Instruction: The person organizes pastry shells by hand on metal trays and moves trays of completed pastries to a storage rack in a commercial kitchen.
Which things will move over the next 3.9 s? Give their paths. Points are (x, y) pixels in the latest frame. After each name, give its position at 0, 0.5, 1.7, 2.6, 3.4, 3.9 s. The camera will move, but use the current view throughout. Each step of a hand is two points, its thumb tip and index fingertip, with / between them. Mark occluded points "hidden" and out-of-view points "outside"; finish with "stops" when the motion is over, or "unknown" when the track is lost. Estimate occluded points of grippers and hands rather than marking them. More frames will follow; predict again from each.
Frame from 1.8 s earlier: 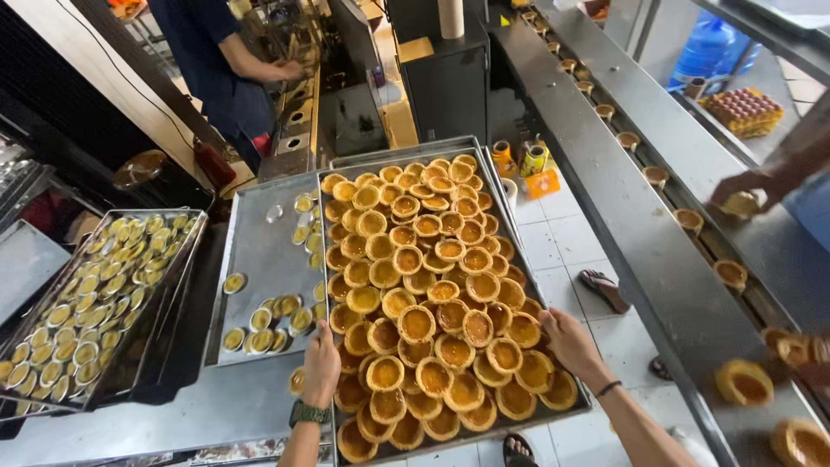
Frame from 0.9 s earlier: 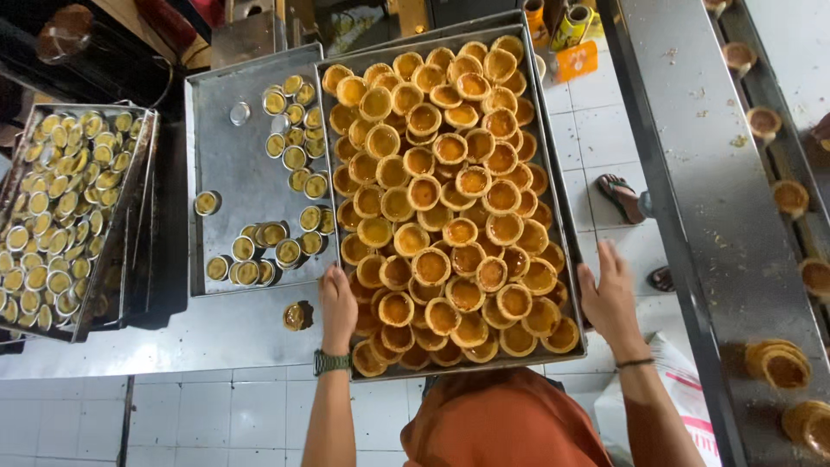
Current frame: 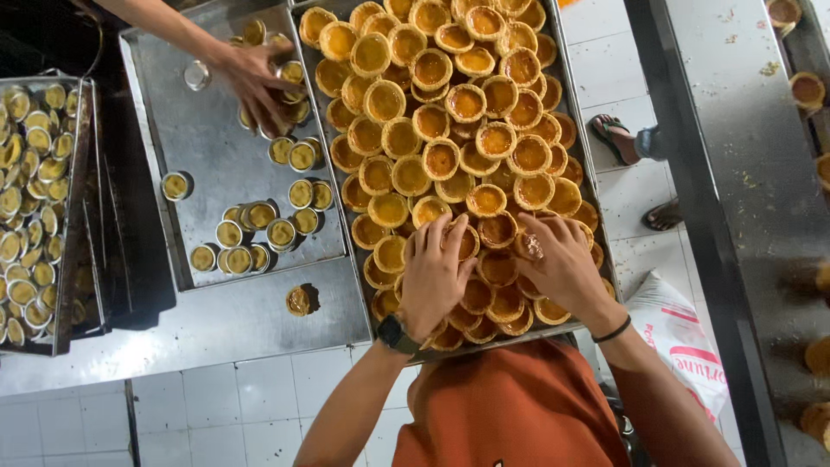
stack of pastry shells: (456, 241) (440, 215) (423, 124) (440, 64) (789, 206) (786, 203)
stack of pastry shells: (529, 246) (534, 249) (503, 216) (684, 157) outside outside
left hand: (477, 260)/(466, 219) (459, 221)/(444, 182) (443, 135)/(429, 98) (464, 81)/(443, 40) (794, 220)/(806, 198) (582, 144)/(571, 115)
right hand: (521, 267)/(520, 216) (524, 276)/(524, 233) (504, 241)/(498, 189) (664, 158)/(640, 140) (783, 282)/outside (631, 228)/(633, 207)

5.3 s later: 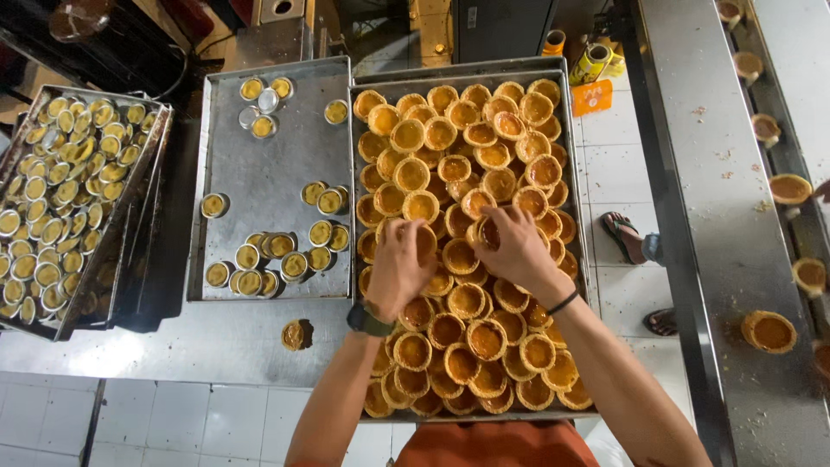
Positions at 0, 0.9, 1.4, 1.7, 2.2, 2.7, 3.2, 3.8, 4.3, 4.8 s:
stack of pastry shells: (421, 244) (411, 130) (430, 211) (428, 209) (453, 231) (703, 303) (733, 331) (761, 356) stops
stack of pastry shells: (486, 233) (528, 242) (526, 234) (458, 221) (547, 237) (775, 387) (813, 426) outside stops
stack of pastry shells: hidden hidden hidden hidden hidden hidden hidden hidden (460, 266) (466, 303)
left hand: (431, 256)/(423, 224) (425, 150)/(411, 120) (433, 227)/(432, 192) (431, 224)/(427, 191) (435, 220)/(458, 215) (709, 338)/(714, 295) (753, 389)/(800, 350) (459, 253)/(441, 226) (437, 304)/(442, 269) (430, 302)/(449, 269)
right hand: (475, 248)/(483, 211) (524, 264)/(537, 227) (508, 252)/(527, 209) (466, 226)/(474, 187) (540, 243)/(542, 211) (743, 384)/(790, 377) (793, 416)/outside (519, 310)/(509, 265) (465, 277)/(467, 252) (489, 329)/(473, 284)

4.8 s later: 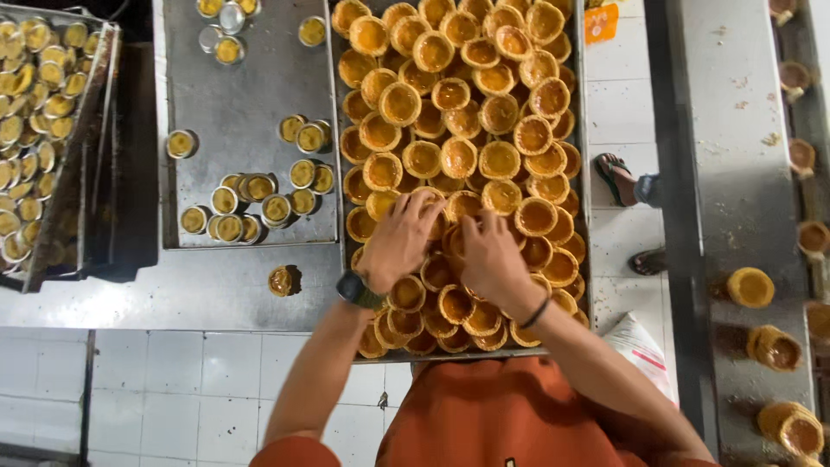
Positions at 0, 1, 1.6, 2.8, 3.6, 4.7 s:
stack of pastry shells: (425, 208) (432, 266) (406, 297) (470, 296) (472, 152) (744, 241)
stack of pastry shells: (460, 240) (460, 224) (465, 227) (533, 297) (550, 224) (777, 379)
left hand: (421, 239)/(442, 203) (458, 287)/(436, 253) (422, 313)/(416, 276) (472, 321)/(486, 291) (473, 175)/(480, 135) (736, 264)/(770, 233)
right hand: (484, 265)/(467, 219) (485, 246)/(445, 220) (459, 247)/(457, 214) (536, 322)/(548, 275) (542, 248)/(566, 205) (751, 374)/(819, 373)

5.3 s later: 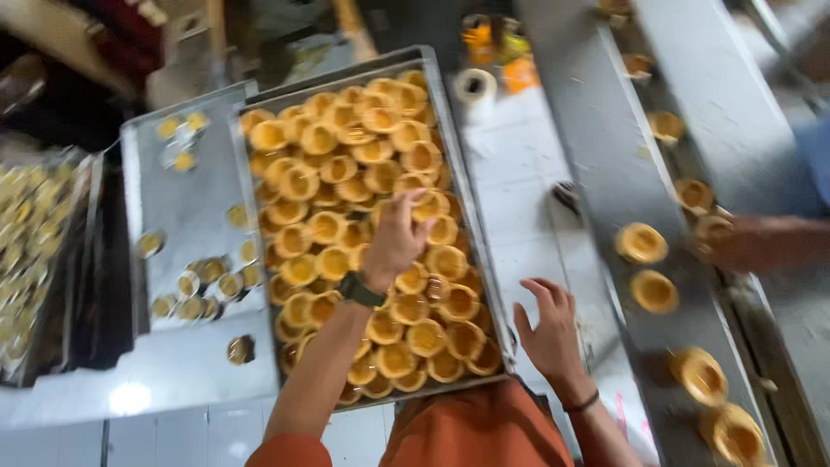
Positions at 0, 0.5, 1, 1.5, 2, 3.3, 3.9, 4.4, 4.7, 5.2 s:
stack of pastry shells: hidden (288, 167) (281, 130) (285, 126) (342, 132) (630, 269) (651, 271) (651, 271) (651, 271) hidden
stack of pastry shells: hidden (425, 161) (348, 166) (400, 110) (384, 115) (683, 321) (692, 323) stops
stack of pastry shells: hidden hidden hidden hidden hidden hidden hidden (318, 224) (278, 174) (281, 168)
stack of pastry shells: hidden hidden hidden hidden hidden hidden hidden (434, 158) (435, 166) (402, 173)
left hand: (433, 219)/(427, 192) (324, 186)/(312, 155) (304, 139)/(286, 116) (299, 143)/(290, 115) (351, 149)/(351, 121) (623, 292)/(642, 255) (530, 253)/(529, 219) (337, 223)/(322, 203) (306, 184)/(280, 160) (302, 178)/(280, 149)
right hand: (518, 305)/(522, 283) (407, 202)/(418, 176) (358, 188)/(347, 153) (394, 134)/(409, 108) (379, 148)/(388, 120) (671, 331)/(699, 310) (549, 310)/(559, 290) (415, 179)/(436, 142) (416, 185)/(441, 153) (389, 195)/(410, 159)

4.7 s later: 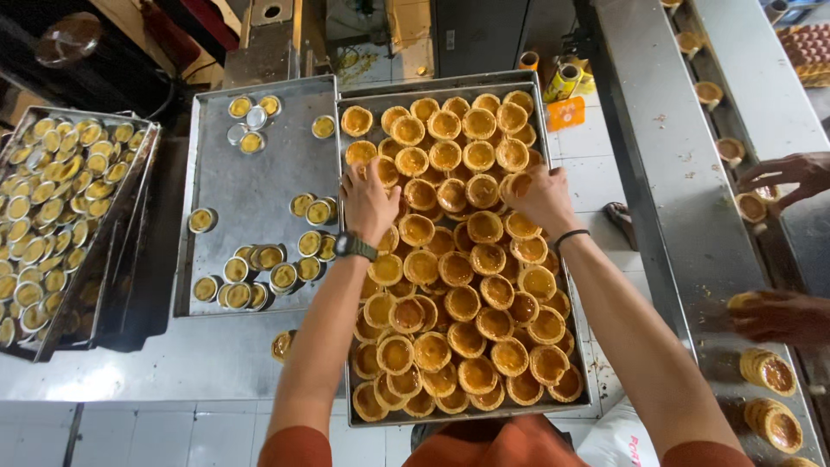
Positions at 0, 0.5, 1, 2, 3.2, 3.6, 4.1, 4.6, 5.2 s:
stack of pastry shells: (381, 175) (381, 170) (421, 188) (374, 193) (628, 279) (741, 363) (736, 350) stops
stack of pastry shells: (516, 188) (480, 190) (482, 218) (418, 216) (769, 412) (776, 421) stops
stack of pastry shells: hidden hidden hidden hidden hidden hidden hidden (388, 274) (426, 274)
stack of pastry shells: hidden hidden hidden hidden hidden hidden hidden (519, 232) (487, 265)
left hand: (397, 189)/(376, 162) (391, 182)/(374, 151) (432, 212)/(430, 182) (391, 206)/(376, 184) (627, 268)/(641, 265) (730, 384)/(755, 347) (508, 282)/(499, 249) (400, 290)/(399, 261) (433, 293)/(431, 262)
right hand: (503, 204)/(530, 176) (472, 211)/(497, 178) (476, 239)/(490, 205) (411, 244)/(420, 201) (751, 410)/(811, 405) (779, 426)/outside (590, 315)/(596, 293) (514, 250)/(526, 214) (488, 288)/(493, 247)

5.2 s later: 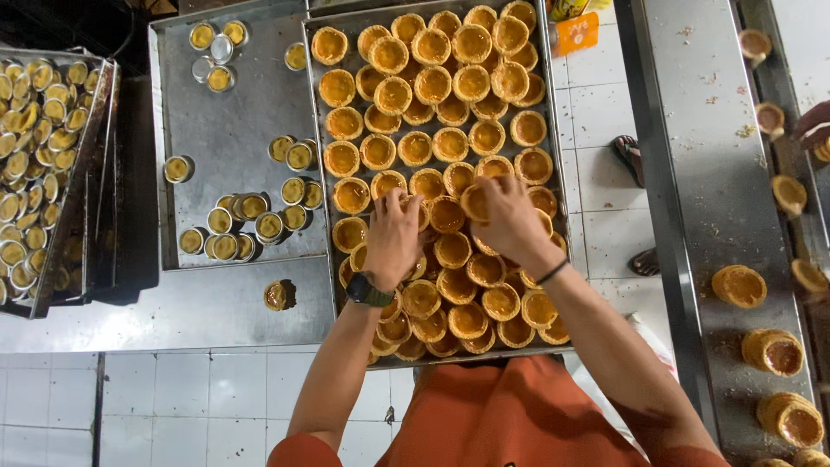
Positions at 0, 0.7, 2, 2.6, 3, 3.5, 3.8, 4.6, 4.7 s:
stack of pastry shells: (412, 214) (446, 214) (456, 247) (621, 255) (721, 256) stops
stack of pastry shells: (479, 202) (490, 189) (540, 230) (749, 284) (761, 284) stops
left hand: (420, 234)/(417, 201) (444, 236)/(450, 195) (474, 260)/(466, 225) (638, 254)/(641, 230) (713, 278)/(737, 241) (562, 236)/(555, 199) (397, 273)/(361, 243) (371, 290)/(371, 247) (373, 288)/(375, 246)
right hand: (479, 227)/(485, 182) (494, 226)/(488, 183) (527, 279)/(526, 239) (718, 288)/(741, 263) (725, 298)/(774, 265) (574, 285)/(577, 259) (487, 291)/(484, 245) (403, 278)/(393, 238) (396, 276)/(390, 236)

